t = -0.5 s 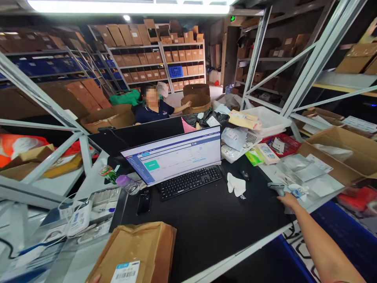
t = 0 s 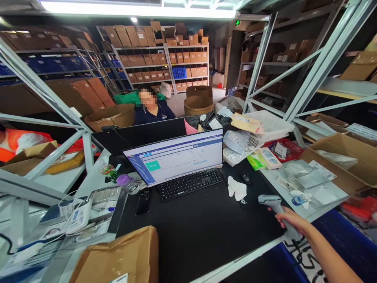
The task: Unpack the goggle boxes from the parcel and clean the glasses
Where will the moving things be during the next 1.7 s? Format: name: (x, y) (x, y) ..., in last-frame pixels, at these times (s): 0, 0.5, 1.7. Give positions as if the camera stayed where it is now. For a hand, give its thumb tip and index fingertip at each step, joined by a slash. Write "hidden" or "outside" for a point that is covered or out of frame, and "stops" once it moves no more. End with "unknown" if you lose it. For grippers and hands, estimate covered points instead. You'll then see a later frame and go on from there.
brown cardboard parcel: hidden outside (157, 276)
gray barcode scanner: (279, 211) hidden (218, 247)

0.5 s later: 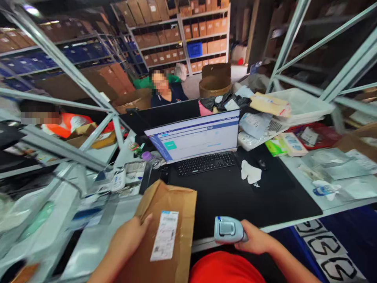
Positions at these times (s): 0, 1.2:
brown cardboard parcel: (164, 236) (174, 230)
left hand: (147, 218)/(140, 234) (164, 210)/(155, 224)

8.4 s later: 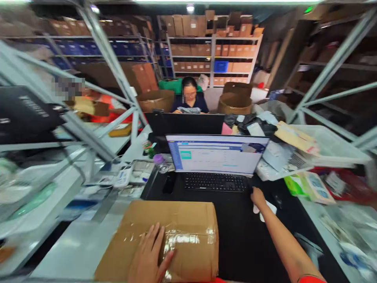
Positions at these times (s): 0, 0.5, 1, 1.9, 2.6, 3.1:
brown cardboard parcel: (165, 242) (165, 254) (169, 254) (152, 272) (162, 251) (157, 268)
black utility knife: (252, 189) (248, 191) (209, 213) (117, 264) (195, 241) (172, 209)
left hand: (164, 257)/(159, 234) (145, 265)/(144, 245) (107, 269)/(103, 263) (98, 279)/(75, 275) (129, 279)/(126, 246) outside/(121, 263)
right hand: (243, 193)/(245, 189) (242, 188)/(248, 196) (224, 222)/(219, 212) (131, 263)/(132, 265) (209, 246)/(198, 236) (172, 223)/(170, 213)

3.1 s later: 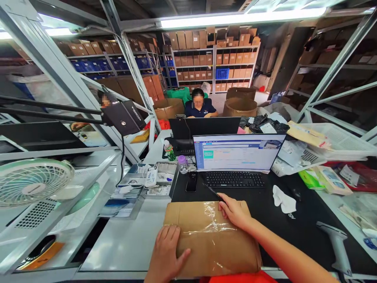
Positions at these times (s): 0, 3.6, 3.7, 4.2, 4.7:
brown cardboard parcel: (209, 237) hidden (210, 219) (214, 216) (214, 224)
black utility knife: (214, 193) (257, 209) (257, 207) (253, 184) (254, 229)
right hand: (218, 203)/(212, 196) (267, 205)/(257, 204) (266, 203)/(256, 202) (262, 182)/(252, 182) (264, 234)/(249, 223)

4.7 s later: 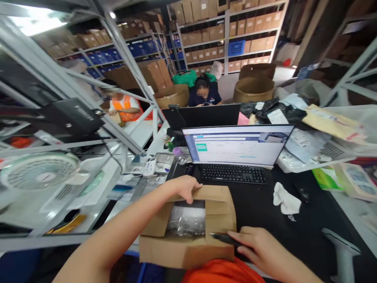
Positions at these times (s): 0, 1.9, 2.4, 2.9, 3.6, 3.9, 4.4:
brown cardboard parcel: (190, 225) hidden (198, 208) (189, 219) (178, 241) (180, 236) (187, 228)
black utility knife: (226, 239) (281, 241) (275, 192) (266, 177) (267, 191) stops
right hand: (238, 244)/(225, 230) (282, 251)/(274, 240) (270, 193)/(273, 192) (263, 179)/(266, 177) (238, 236)/(242, 242) (242, 232)/(240, 214) (256, 231)/(245, 222)

